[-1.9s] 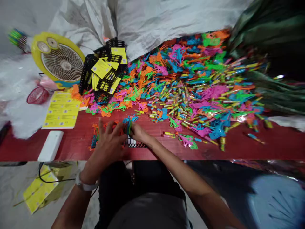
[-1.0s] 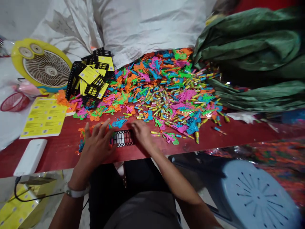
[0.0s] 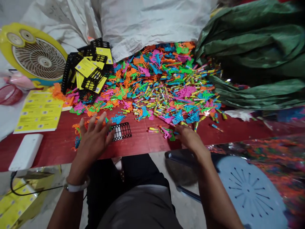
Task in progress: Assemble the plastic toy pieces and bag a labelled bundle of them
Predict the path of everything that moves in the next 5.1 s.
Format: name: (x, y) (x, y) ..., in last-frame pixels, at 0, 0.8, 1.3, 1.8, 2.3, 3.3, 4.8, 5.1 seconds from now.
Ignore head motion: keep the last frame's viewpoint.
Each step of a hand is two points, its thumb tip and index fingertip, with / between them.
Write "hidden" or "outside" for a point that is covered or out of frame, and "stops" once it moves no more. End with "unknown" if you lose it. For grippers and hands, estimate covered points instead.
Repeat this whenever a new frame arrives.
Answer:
green and pink toy pieces: (169, 134) (116, 133) (112, 134) hidden hidden hidden hidden hidden
pink and blue toy pieces: hidden (168, 119) (168, 119) (165, 116) (120, 123) hidden hidden hidden
blue toy gun: hidden hidden hidden hidden (165, 118) (165, 118) (127, 137) (125, 136)
left hand: (112, 131)/(115, 123) (113, 133)/(115, 123) (116, 137)/(114, 127) (115, 136)/(114, 128) (116, 141)/(115, 132) (116, 140)/(116, 125) stops
right hand: (178, 136)/(176, 134) (115, 139)/(113, 135) (117, 137)/(113, 137) (164, 122)/(166, 123) (115, 128)/(114, 127) unknown

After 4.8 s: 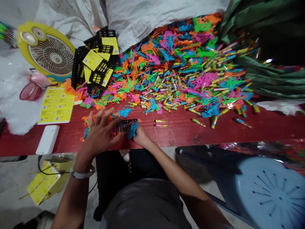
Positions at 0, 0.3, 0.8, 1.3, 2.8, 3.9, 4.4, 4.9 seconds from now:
blue toy gun: (133, 130) (130, 129) (128, 126) (128, 125) (118, 126) stops
pink and blue toy guns: hidden hidden hidden hidden (194, 86) (167, 97) (130, 111) (122, 124)
right hand: (127, 132)/(125, 129) (126, 133)/(127, 132) (124, 135)/(123, 133) (125, 133)/(125, 134) (189, 102)/(185, 92) (161, 105)/(160, 102) (123, 120)/(123, 120) (121, 122)/(119, 121)

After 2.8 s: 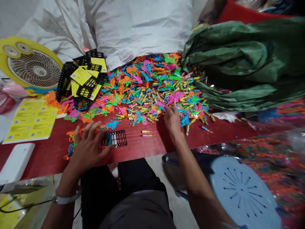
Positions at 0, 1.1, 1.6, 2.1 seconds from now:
pink and blue toy guns: (171, 102) (150, 110) (119, 123) (111, 137)
right hand: (168, 114)/(165, 106) (146, 117)/(145, 115) (112, 133)/(112, 133) (110, 135)/(108, 134)

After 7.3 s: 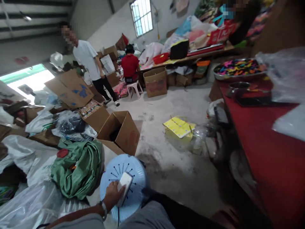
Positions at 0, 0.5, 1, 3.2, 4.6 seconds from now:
left hand: (122, 187)/(120, 186) (131, 145)/(132, 145) outside unknown

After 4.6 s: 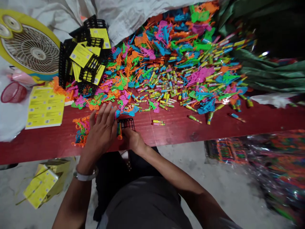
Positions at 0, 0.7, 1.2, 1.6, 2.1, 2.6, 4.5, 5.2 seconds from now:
right hand: (122, 135)/(119, 135) (121, 135)/(119, 134) (123, 135)/(119, 135) (125, 135)/(122, 138) (123, 135)/(122, 138) (122, 134)/(125, 138) unknown

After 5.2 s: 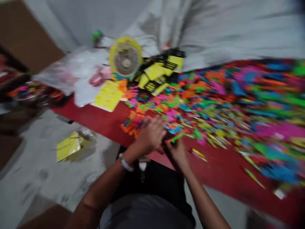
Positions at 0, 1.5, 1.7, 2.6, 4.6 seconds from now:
black plastic grid rack: hidden (168, 142) (167, 142) (166, 135) (172, 135)
green and pink toy guns: hidden (169, 131) (164, 133) (162, 130) hidden
left hand: (167, 135)/(172, 127) (169, 130)/(173, 121) (169, 130)/(172, 121) (166, 124)/(166, 119) (170, 135)/(174, 121)

